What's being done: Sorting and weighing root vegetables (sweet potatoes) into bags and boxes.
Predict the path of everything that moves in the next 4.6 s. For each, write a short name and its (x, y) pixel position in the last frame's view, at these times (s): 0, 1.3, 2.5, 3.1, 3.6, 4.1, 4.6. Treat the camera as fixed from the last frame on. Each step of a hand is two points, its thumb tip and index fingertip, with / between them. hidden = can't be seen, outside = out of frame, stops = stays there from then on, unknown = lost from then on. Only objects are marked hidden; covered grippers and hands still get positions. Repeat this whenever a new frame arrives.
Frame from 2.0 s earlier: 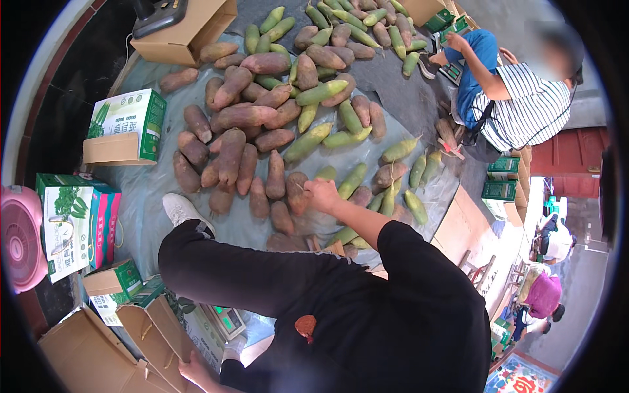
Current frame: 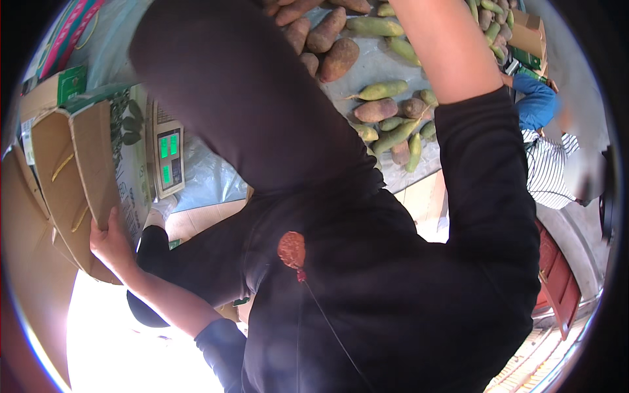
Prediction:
open cardboard box with yellow handles: (93, 182) (96, 181) (96, 210) (85, 191) (80, 190) (83, 192) (90, 178)
left hand: (112, 210)/(104, 206) (124, 210)/(118, 208) (120, 204)/(111, 201) (109, 211)/(99, 207) (109, 207)/(99, 202) (107, 217)/(97, 211) (113, 211)/(104, 207)
right hand: outside (396, 60)/(394, 61) (52, 223)/(54, 199) (370, 66)/(370, 62) (378, 146)/(380, 148) (400, 120)/(409, 120) (391, 115)/(396, 112)

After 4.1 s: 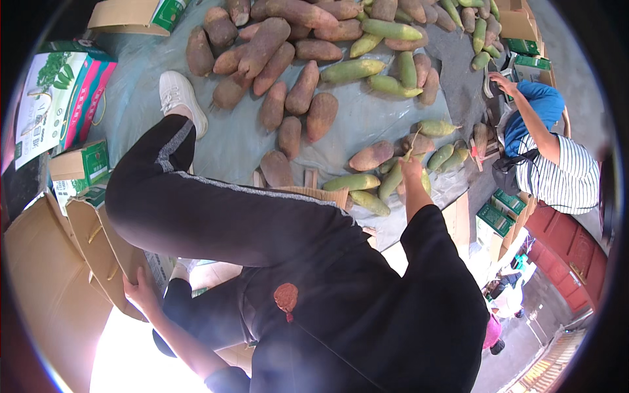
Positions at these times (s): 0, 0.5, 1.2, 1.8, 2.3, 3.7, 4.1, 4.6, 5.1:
long green radish with a thin tail: (392, 179) (387, 177) (97, 75) hidden hidden (133, 240) (133, 240) hidden hidden
thick green radish: (352, 183) (352, 183) (352, 183) (352, 183) (352, 183) (328, 114) hidden (76, 238) hidden
left hand: (138, 270)/(130, 265) (142, 266)/(135, 262) (156, 262)/(152, 261) (151, 262)/(146, 259) (141, 266)/(134, 263) (149, 267)/(144, 265) (152, 265)/(147, 264) (147, 262)/(144, 265) (144, 269)/(136, 266)
right hand: (399, 159)/(409, 156) (386, 158)/(391, 153) unknown

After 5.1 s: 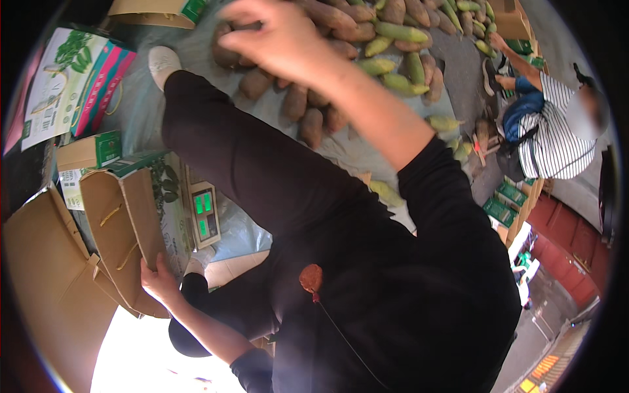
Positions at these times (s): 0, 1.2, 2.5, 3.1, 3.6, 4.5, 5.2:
yellow-green tapered radish: (385, 193) (376, 176) (366, 146) stops
plump pinkish-brown root: (335, 118) (335, 118) (343, 65) (372, 105) stops
dark brown root with a pink tip: hidden (300, 158) (300, 158) (293, 163) (286, 113) stops
right hand: (229, 46)/(230, 26) (379, 184)/(380, 174) (356, 97)/(364, 79) (291, 157)/(290, 144) (338, 101)/(342, 86) (404, 182)/(412, 171) (424, 185)/(439, 177)

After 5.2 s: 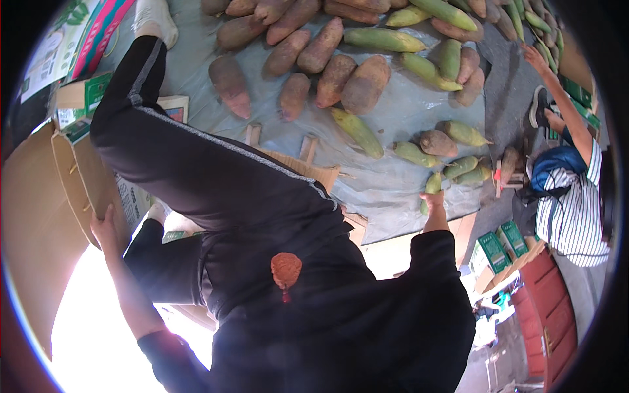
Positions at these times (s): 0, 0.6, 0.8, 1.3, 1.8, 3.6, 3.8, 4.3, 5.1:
open cardboard box with yellow handles: (93, 182) (94, 188) (94, 192) (93, 186) (98, 191) (94, 185) (89, 184) (93, 188) (96, 200)
plump pinkish-brown root: (366, 84) (366, 84) (366, 84) (366, 84) (366, 84) (366, 84) (366, 84) (360, 83) (30, 225)
short pale green radish: (431, 190) (412, 177) (401, 136) outside (25, 194) (103, 186) stops
left hand: (109, 206)/(103, 203) (109, 213)/(103, 209) (111, 215)/(106, 212) (118, 211)/(112, 208) (125, 207)/(117, 206) (107, 223)/(99, 217) (107, 232)/(98, 226) (108, 234)/(101, 227) (118, 240)/(114, 234)
right hand: (420, 189)/(441, 185) (408, 172)/(417, 167) (397, 131)/(406, 123) outside (37, 210)/(23, 185) (397, 86)/(403, 90) (385, 74)/(401, 80) (364, 69)/(385, 64) (48, 210)/(25, 201)

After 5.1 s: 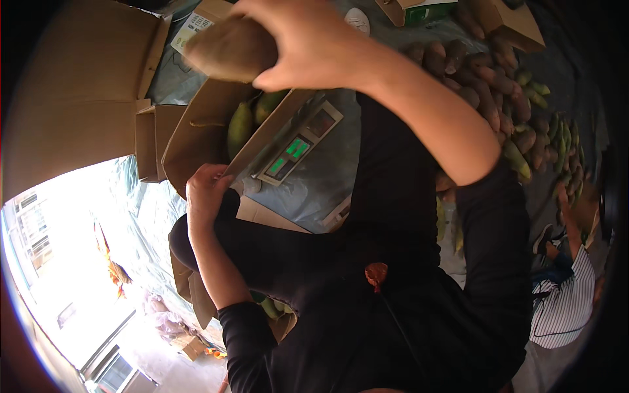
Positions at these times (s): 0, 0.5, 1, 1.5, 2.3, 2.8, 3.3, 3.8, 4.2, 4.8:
open cardboard box with yellow handles: (236, 123) (243, 106) (244, 110) (240, 112) (243, 111) (245, 110) (242, 115) (242, 110) (245, 109) (238, 107)
plump pinkish-brown root: (231, 49) (224, 148) hidden hidden hidden hidden hidden hidden hidden hidden
left hand: (228, 179)/(225, 170) (232, 170)/(230, 160) (230, 169)/(227, 156) (230, 168)/(226, 153) (228, 166)/(224, 152) (235, 165)/(230, 150) (233, 168)/(227, 154) (235, 164)/(231, 157) stops
right hand: (265, 75)/(240, 25) (225, 135)/(203, 122) (449, 77)/(448, 67) (451, 180)/(452, 177) (449, 191)/(450, 188) (456, 155)/(460, 154) (446, 147)/(458, 148) (445, 143)/(462, 144) (473, 135)/(484, 127) (475, 127)/(476, 123)

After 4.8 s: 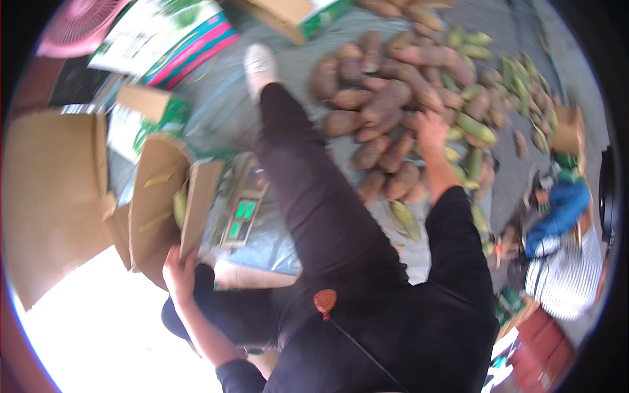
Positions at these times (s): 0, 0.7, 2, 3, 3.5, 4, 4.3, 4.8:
open cardboard box with yellow handles: (175, 201) (185, 191) (181, 202) (177, 201) (178, 197) (177, 201) (181, 206) (181, 206)
long reddish-brown root: (417, 122) (365, 69) (210, 148) stops
green and white printed box of radishes: hidden hidden (274, 357) hidden hidden hidden hidden (296, 356)
left hand: (192, 254)/(187, 251) (198, 257)/(191, 246) (200, 344)/(195, 343) (246, 254)/(234, 243) (260, 242)/(247, 229) (296, 229)/(284, 211) (298, 250)/(284, 233) (325, 327)/(309, 324)
right hand: (423, 121)/(422, 116) (378, 84)/(388, 51) (208, 124)/(211, 113) (203, 148)/(211, 133) (209, 142)/(217, 129) (207, 140)/(212, 130) (204, 142)/(212, 134) (214, 121)/(221, 114)

